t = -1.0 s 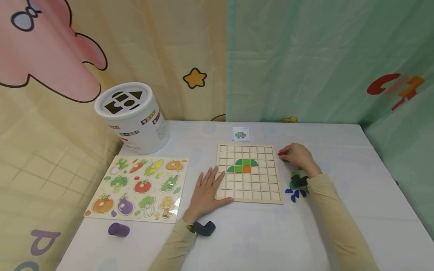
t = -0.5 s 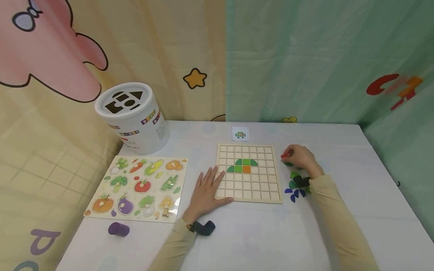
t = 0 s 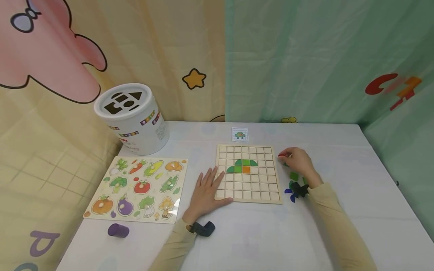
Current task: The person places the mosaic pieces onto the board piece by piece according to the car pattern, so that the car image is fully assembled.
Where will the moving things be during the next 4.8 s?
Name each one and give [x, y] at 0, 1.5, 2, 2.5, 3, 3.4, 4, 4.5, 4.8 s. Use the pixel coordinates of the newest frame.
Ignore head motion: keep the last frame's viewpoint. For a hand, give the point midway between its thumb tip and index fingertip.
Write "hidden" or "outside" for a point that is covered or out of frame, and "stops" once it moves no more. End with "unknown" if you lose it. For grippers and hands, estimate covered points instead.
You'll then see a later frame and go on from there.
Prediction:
red quarter-circle mosaic piece: [283, 157] [255, 168] stops
right hand: [280, 157] [254, 169] [254, 170] [256, 172] [270, 165] [293, 160] [307, 167] [302, 167] [301, 165]

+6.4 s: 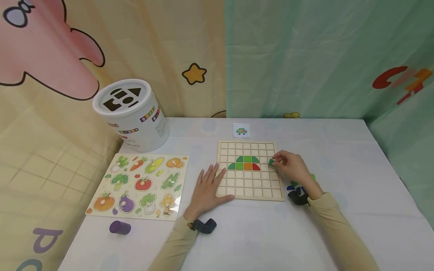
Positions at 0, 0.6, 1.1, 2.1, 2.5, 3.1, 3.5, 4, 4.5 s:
dark green quarter-circle mosaic piece: [272, 162] [264, 167] stops
dark green quarter-circle mosaic piece: [292, 161] [292, 161] [292, 161] [292, 161] [291, 160] [291, 160] [290, 161] [269, 165] [242, 172]
right hand: [273, 162] [265, 168] [265, 168] [294, 158] [293, 161] [293, 162] [293, 163] [267, 168] [241, 174]

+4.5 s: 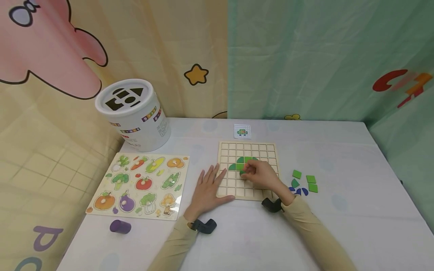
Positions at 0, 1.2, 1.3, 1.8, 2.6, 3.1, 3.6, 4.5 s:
dark green quarter-circle mosaic piece: [243, 172] [232, 174] stops
light green square mosaic piece: [297, 174] [297, 174] [297, 174] [297, 174] [297, 173] [297, 173] [297, 171] [258, 173]
right hand: [241, 175] [232, 175] [232, 175] [236, 176] [291, 171] [297, 174] [297, 171] [258, 175]

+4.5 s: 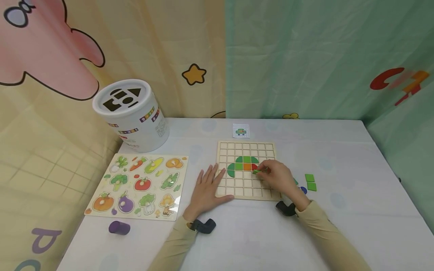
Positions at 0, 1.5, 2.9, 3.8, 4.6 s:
light green square mosaic piece: [256, 172] [239, 174] stops
light green square mosaic piece: [310, 178] [310, 178] [310, 177] [309, 176] [288, 171]
right hand: [257, 174] [240, 174] [308, 179] [309, 178] [286, 173]

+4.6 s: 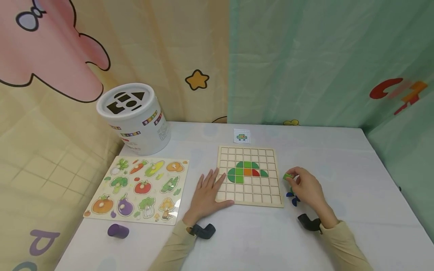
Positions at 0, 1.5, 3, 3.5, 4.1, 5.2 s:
light green square mosaic piece: [288, 176] [248, 179] stops
right hand: [287, 178] [249, 179] [278, 179] [305, 186] [310, 195] [310, 190]

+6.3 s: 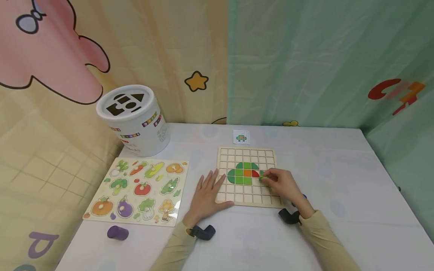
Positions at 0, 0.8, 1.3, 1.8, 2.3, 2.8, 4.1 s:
right hand: [261, 180] [256, 180] [257, 181] [258, 184] [267, 185] [299, 187] [295, 189]

